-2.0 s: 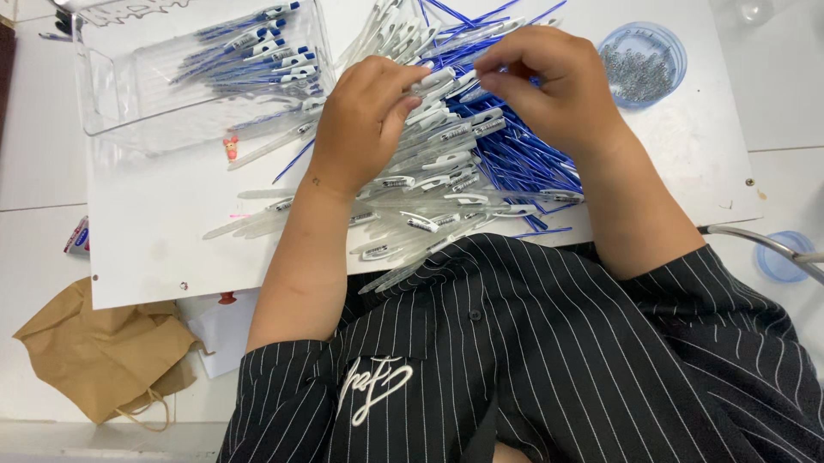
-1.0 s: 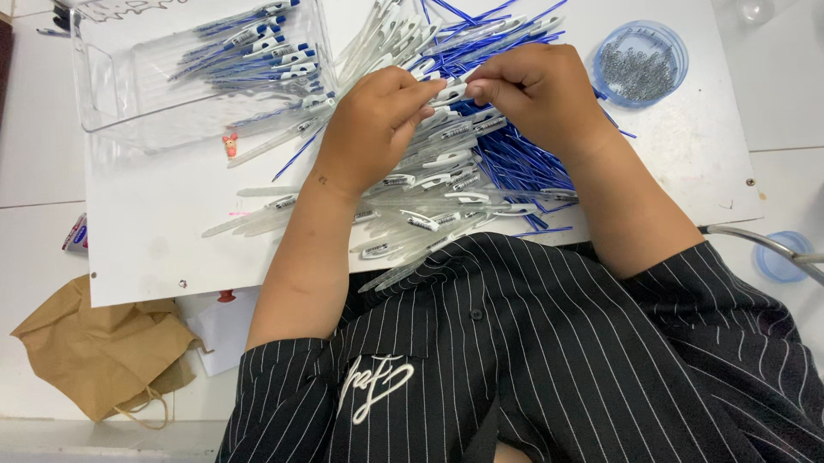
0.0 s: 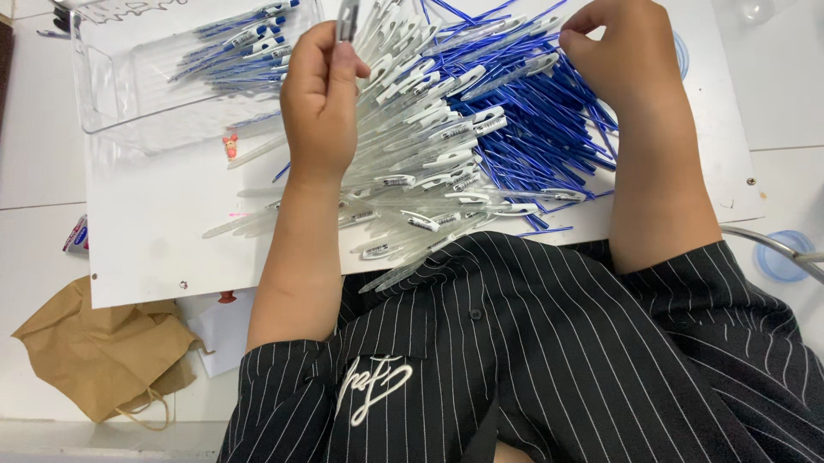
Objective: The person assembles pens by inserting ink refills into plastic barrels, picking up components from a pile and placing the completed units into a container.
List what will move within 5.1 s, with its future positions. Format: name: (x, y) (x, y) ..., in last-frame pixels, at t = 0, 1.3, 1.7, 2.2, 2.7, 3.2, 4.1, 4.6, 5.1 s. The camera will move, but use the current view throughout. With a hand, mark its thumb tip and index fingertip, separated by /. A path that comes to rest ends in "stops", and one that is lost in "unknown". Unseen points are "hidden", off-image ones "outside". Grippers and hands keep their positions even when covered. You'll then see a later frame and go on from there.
clear pen barrel with white clip: (346, 28) (410, 68) (416, 70) (418, 74) (396, 54) (404, 57) (389, 49) (394, 55) (401, 61)
left hand: (346, 49)/(356, 37) (399, 81)/(407, 66) (405, 87)/(413, 72) (406, 89)/(417, 77) (383, 68)/(389, 59) (393, 74)/(397, 60) (381, 66)/(376, 55) (387, 69)/(384, 63) (396, 75)/(392, 66)
right hand: (567, 33)/(563, 35) outside unknown

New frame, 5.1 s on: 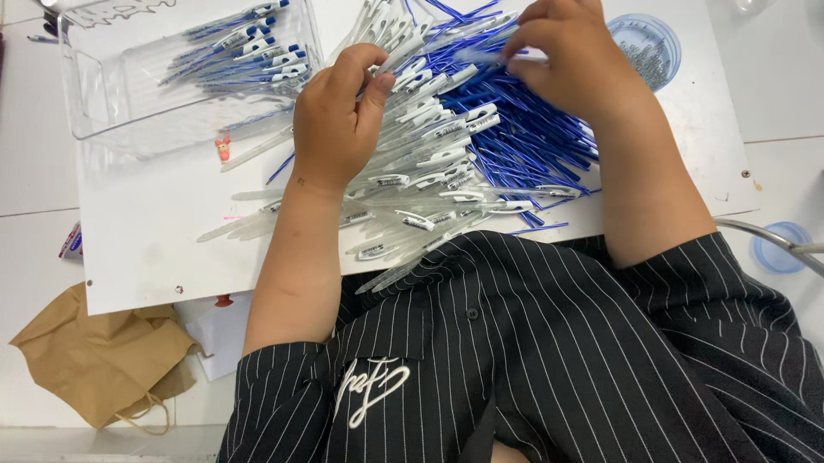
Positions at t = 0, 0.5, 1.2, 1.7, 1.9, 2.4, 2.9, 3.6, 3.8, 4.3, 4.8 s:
clear pen barrel with white clip: (390, 60) (390, 62) (395, 66) (395, 70) (394, 71) (391, 72) (392, 70) (370, 80) (375, 70) (379, 66) (391, 57)
clear pen barrel with white clip: (502, 58) (514, 33) (555, 32) hidden hidden hidden hidden hidden (516, 69) stops
bunch of clear pen barrels: (416, 255) (416, 255) (416, 255) (416, 255) (416, 255) (416, 255) (416, 255) (416, 255) (402, 261) (386, 251) (391, 243)
left hand: (385, 74)/(382, 65) (384, 76)/(381, 69) (387, 79)/(382, 74) (387, 80)/(384, 74) (387, 82)/(386, 72) (378, 94)/(387, 73) (380, 93)/(388, 76) (373, 90)/(381, 73) (370, 83)/(377, 66) (374, 80)/(381, 65) (382, 79)/(386, 61)
right hand: (510, 65)/(504, 59) (521, 48)/(525, 42) (554, 48)/(575, 51) (528, 48)/(547, 51) (536, 37)/(548, 44) (542, 23)/(548, 28) (545, 34)/(539, 28) (489, 79)/(491, 59) (413, 246)/(409, 236) (391, 270)/(385, 259) (399, 253)/(391, 244)

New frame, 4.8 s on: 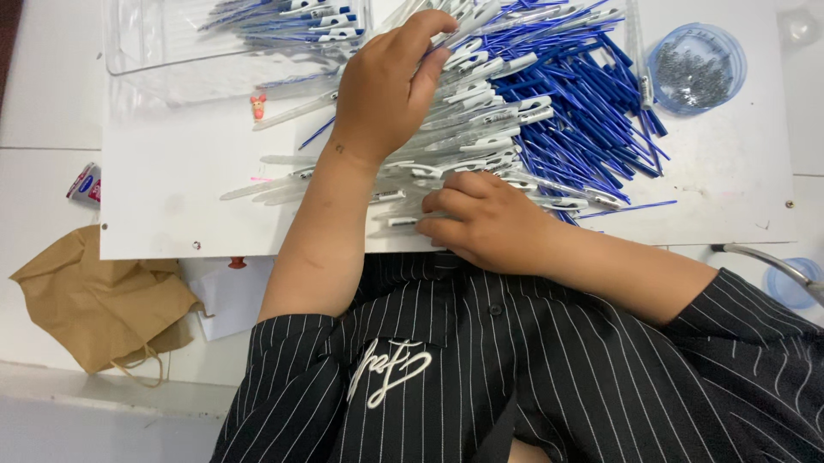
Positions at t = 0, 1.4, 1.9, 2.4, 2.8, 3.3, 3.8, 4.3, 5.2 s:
clear pen barrel with white clip: (457, 28) (457, 32) (455, 48) (464, 58) (479, 74) (491, 69) (498, 70) (496, 69) (446, 25)
blue pen plunger: hidden hidden (616, 45) (567, 29) (546, 53) (549, 54) hidden hidden hidden
left hand: (442, 52)/(451, 33) (431, 51)/(441, 28) (435, 74)/(445, 49) (446, 82)/(452, 67) (460, 90)/(466, 88) (469, 86)/(476, 80) (476, 90)/(481, 82) (470, 87)/(477, 83) (426, 48)/(432, 31)
right hand: (430, 235)/(422, 225) (633, 53)/(627, 60) (658, 59)/(642, 62) (581, 30)/(577, 28) (557, 47)/(561, 46) (544, 55)/(542, 43) (561, 38)/(556, 82) (550, 50)/(547, 68) (586, 29)/(571, 49)

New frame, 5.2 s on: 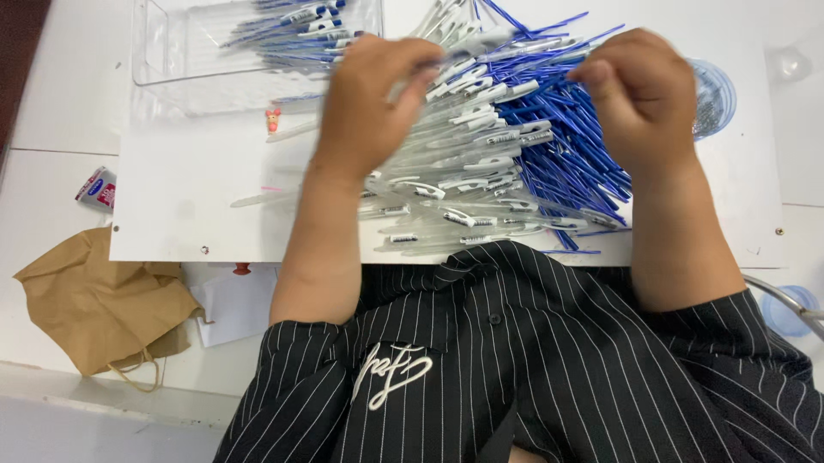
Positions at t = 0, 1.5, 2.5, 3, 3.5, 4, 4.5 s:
clear pen barrel with white clip: (457, 51) (308, 34) stops
clear pen barrel with white clip: hidden (482, 140) (488, 103) (485, 91) stops
left hand: (437, 72)/(444, 57) (485, 145)/(477, 144) (493, 112)/(492, 101) (488, 103)/(484, 94) stops
right hand: (588, 60)/(573, 77) (700, 88)/(707, 87) (685, 73)/(693, 76) (704, 57)/(711, 63) (692, 82)/(684, 69) (695, 68)/(686, 63) (690, 64)/(687, 65)

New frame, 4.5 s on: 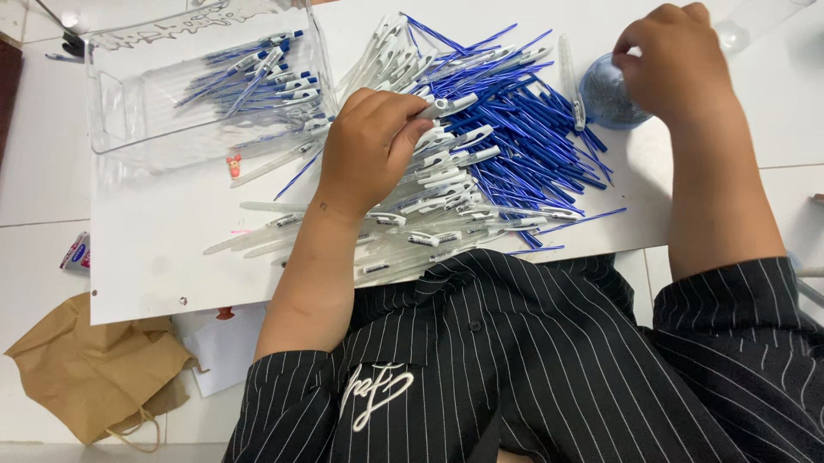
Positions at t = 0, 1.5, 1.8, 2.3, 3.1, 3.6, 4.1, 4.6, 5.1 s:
clear pen barrel with white clip: (426, 112) (410, 116) (412, 115) (413, 118) (413, 118) (423, 125) (408, 105) (414, 111) (415, 110)
blue ink refill: hidden hidden hidden (514, 115) (514, 79) (460, 111) hidden hidden hidden
left hand: (429, 121)/(428, 111) (428, 119)/(417, 107) (427, 119)/(418, 107) (430, 122)/(421, 109) (432, 123)/(422, 107) (440, 132)/(430, 117) (426, 113)/(413, 98) (430, 120)/(421, 99) (421, 119)/(426, 97)
right hand: (622, 57)/(620, 58) (499, 87)/(488, 86) (499, 97)/(487, 88) (517, 120)/(518, 124) (532, 68)/(542, 79) (471, 113)/(469, 104) (541, 55)/(524, 44) (540, 66)/(532, 66) (528, 59)/(521, 59)

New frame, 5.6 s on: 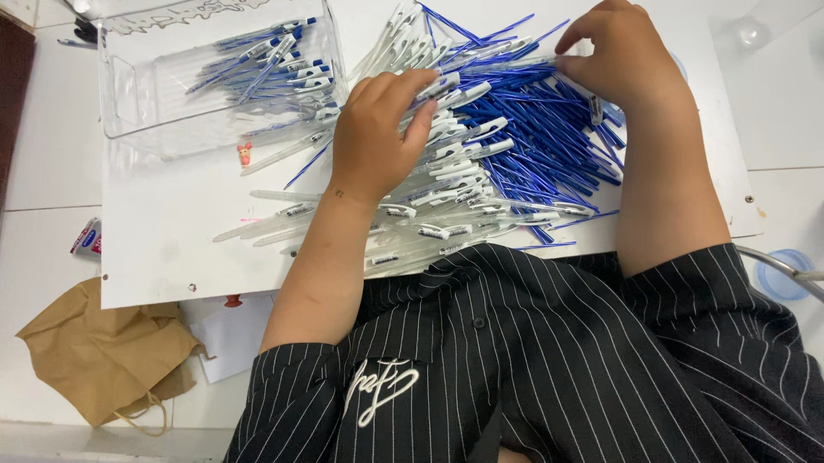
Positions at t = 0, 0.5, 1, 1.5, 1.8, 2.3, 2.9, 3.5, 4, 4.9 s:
clear pen barrel with white clip: (429, 91) (432, 93) (437, 92) (444, 106) (443, 122) (441, 106) (447, 111) (291, 39) (254, 51) (254, 51)
clear pen barrel with white clip: hidden hidden hidden hidden hidden hidden hidden hidden (423, 98) (447, 68)
blue pen plunger: hidden (547, 71) (518, 46) (486, 92) (486, 91) (487, 88) (406, 55) (316, 19) hidden hidden
left hand: (430, 104)/(434, 80) (429, 106)/(436, 82) (437, 106)/(442, 79) (445, 117)/(451, 93) (456, 133)/(457, 89) (444, 117)/(441, 86) (448, 121)/(433, 106) (303, 48)/(293, 33) (415, 117)/(415, 106) (408, 96)/(410, 98)
right hand: (557, 59)/(559, 54) (531, 85)/(520, 72) (522, 56)/(516, 42) (490, 96)/(481, 88) (479, 113)/(469, 64) (489, 92)/(493, 88) (490, 75)/(496, 117) (549, 5)/(547, 45) (640, 12)/(660, 18) (623, 60)/(625, 59)

